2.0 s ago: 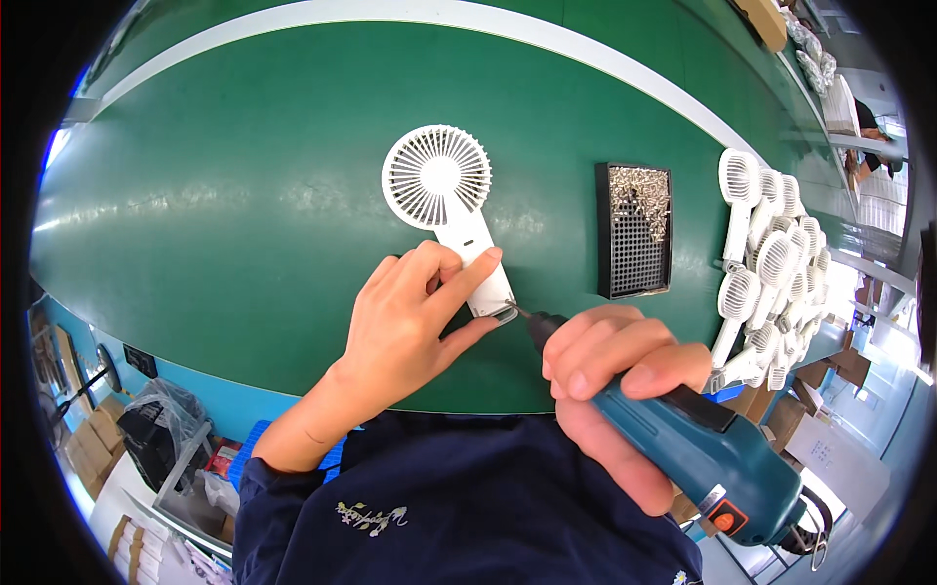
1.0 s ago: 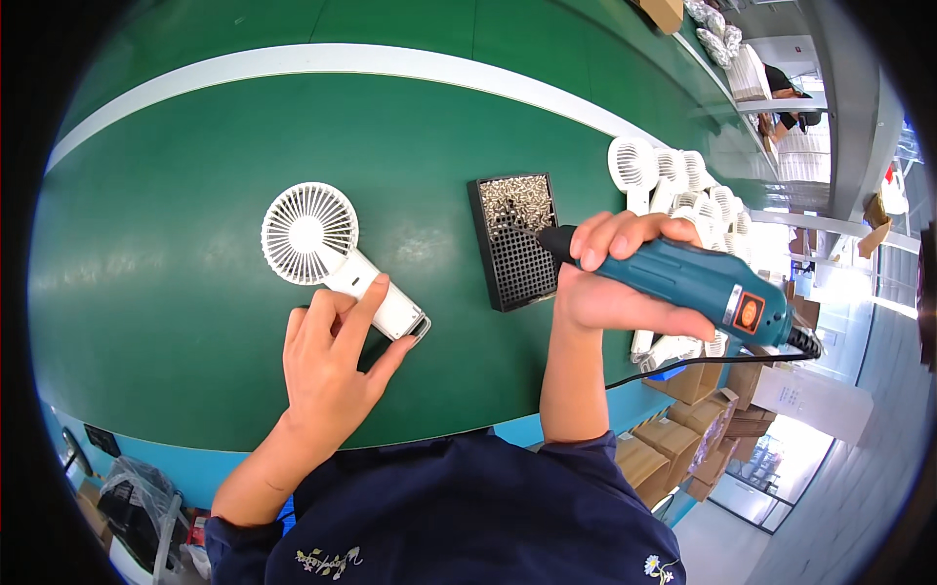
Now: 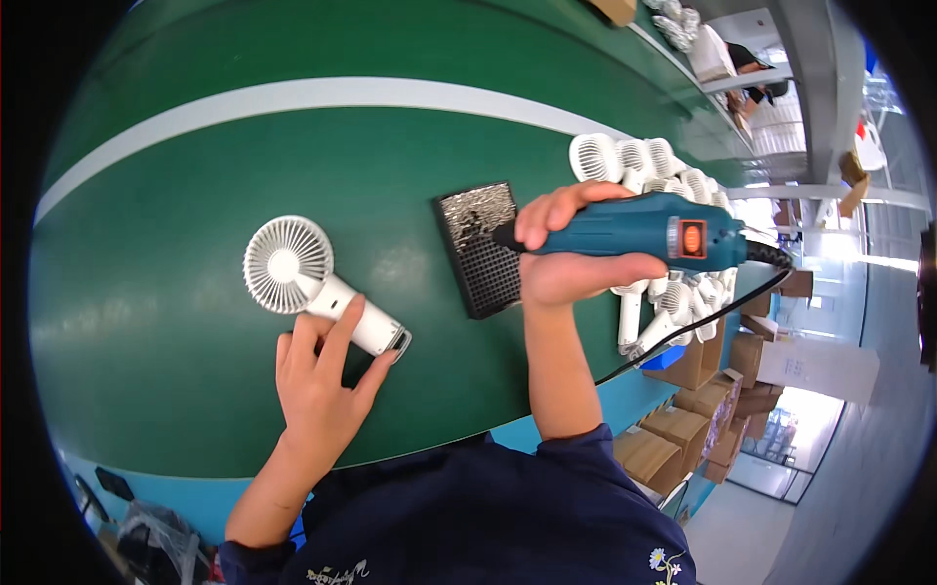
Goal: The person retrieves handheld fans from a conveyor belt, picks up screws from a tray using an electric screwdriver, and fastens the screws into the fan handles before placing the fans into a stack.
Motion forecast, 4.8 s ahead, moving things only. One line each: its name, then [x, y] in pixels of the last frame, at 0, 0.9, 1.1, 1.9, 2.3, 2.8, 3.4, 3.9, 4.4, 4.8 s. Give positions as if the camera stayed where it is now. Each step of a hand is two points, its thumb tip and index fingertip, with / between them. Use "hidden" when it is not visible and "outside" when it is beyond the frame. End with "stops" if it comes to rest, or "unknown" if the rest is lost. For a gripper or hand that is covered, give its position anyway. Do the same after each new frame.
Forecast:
teal electric screwdriver: [627, 235] [621, 352] [583, 355] [540, 438] [629, 368] [454, 323] [569, 379] [604, 348] [606, 310] [589, 323]
white handheld fan: [315, 288] [334, 278] [329, 278] [332, 281] [335, 273] [339, 314] [438, 332] [559, 260] [621, 217] [616, 185]
left hand: [381, 354]/[359, 300] [401, 353]/[380, 290] [400, 353]/[377, 291] [398, 355]/[379, 293] [380, 357]/[393, 295] [359, 360]/[382, 314] [451, 381]/[495, 342] [559, 306]/[587, 292] [609, 233]/[625, 238] [600, 201]/[623, 212]
right hand: [668, 293]/[588, 179] [718, 419]/[648, 297] [681, 420]/[576, 299] [597, 522]/[498, 385] [646, 422]/[552, 336] [414, 369]/[422, 340] [510, 396]/[518, 363] [580, 342]/[584, 334] [600, 286]/[594, 288] [575, 308]/[572, 303]

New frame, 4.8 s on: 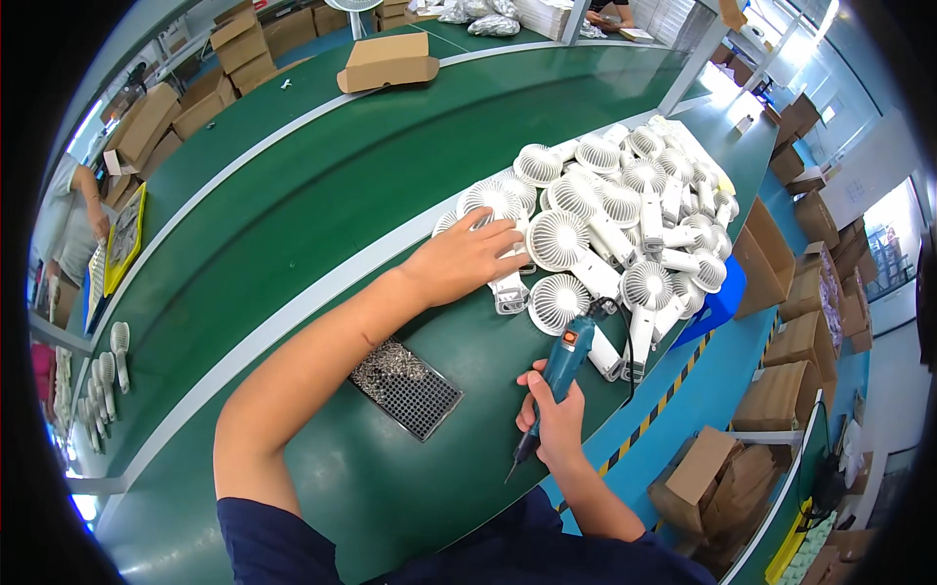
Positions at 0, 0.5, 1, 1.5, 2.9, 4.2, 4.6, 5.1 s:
teal electric screwdriver: [558, 377] [582, 396] hidden hidden [586, 392] [582, 418] [560, 412] [562, 406]
white handheld fan: [120, 350] [120, 350] [129, 341] [144, 372] [266, 441] stops
white handheld fan: [107, 380] [107, 380] [107, 380] [126, 386] [230, 438] stops
white handheld fan: [97, 393] [97, 393] [97, 393] [97, 393] [113, 373] [213, 467] stops
white handheld fan: hidden [90, 417] [90, 417] [90, 417] [102, 394] [187, 466] stops
white handheld fan: hidden [86, 431] [86, 431] [86, 431] [86, 431] [116, 380] [112, 399] [187, 500]
white handheld fan: hidden [80, 432] [80, 432] [80, 432] [80, 432] [103, 383] [93, 401] [167, 507]
left hand: [490, 268]/[521, 258] [174, 338]/[147, 330] [144, 341]/[135, 350] [162, 384]/[151, 385] [130, 392]/[122, 396] [121, 397]/[113, 396] [121, 421]/[111, 417] [206, 508]/[192, 512]
right hand: [530, 376]/[533, 368] [600, 391]/[568, 374] [599, 379]/[566, 370] [591, 368]/[561, 367] [603, 360]/[576, 352] [603, 380]/[583, 374] [579, 385]/[558, 376] [580, 382]/[548, 368]

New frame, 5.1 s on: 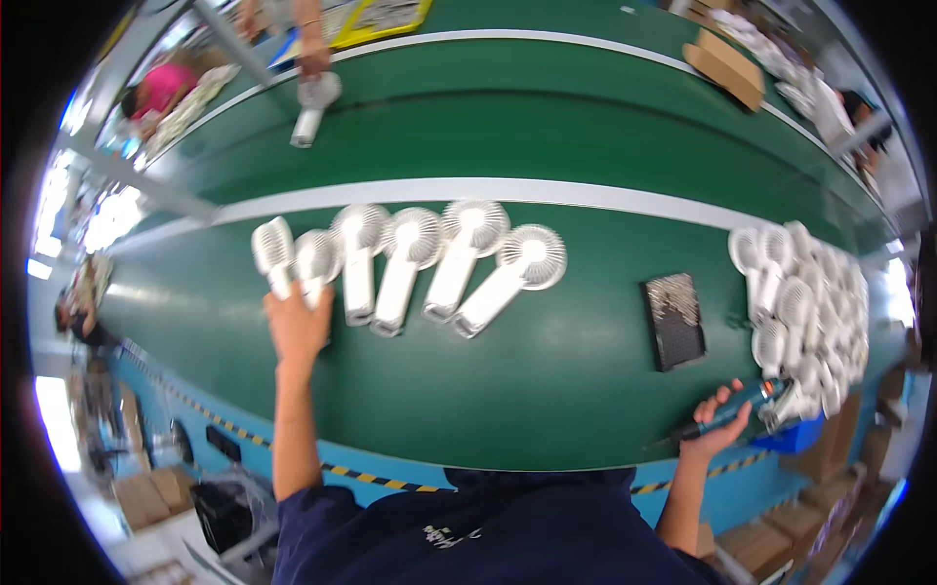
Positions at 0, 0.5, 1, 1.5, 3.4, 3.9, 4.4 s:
teal electric screwdriver: [725, 412] [731, 416] [739, 417] [733, 411] [775, 331] [760, 354] [763, 357]
white handheld fan: [515, 272] [515, 272] [515, 272] [515, 272] [539, 305] stops
white handheld fan: [316, 266] [345, 270] stops
white handheld fan: [275, 257] [303, 269] stops
white handheld fan: [313, 105] [313, 105] [313, 105] [315, 121] [613, 310] stops
left hand: [324, 288]/[295, 280] [341, 291]/[310, 272] [274, 253]/[253, 250] [317, 131]/[314, 141] [628, 373]/[626, 330] [626, 373]/[627, 364] [628, 377]/[632, 367]
right hand: [749, 404]/[736, 380] [752, 404]/[740, 382] [759, 402]/[744, 383] [758, 406]/[746, 383] [803, 371]/[786, 291] [803, 391]/[770, 305] [799, 387]/[768, 312]

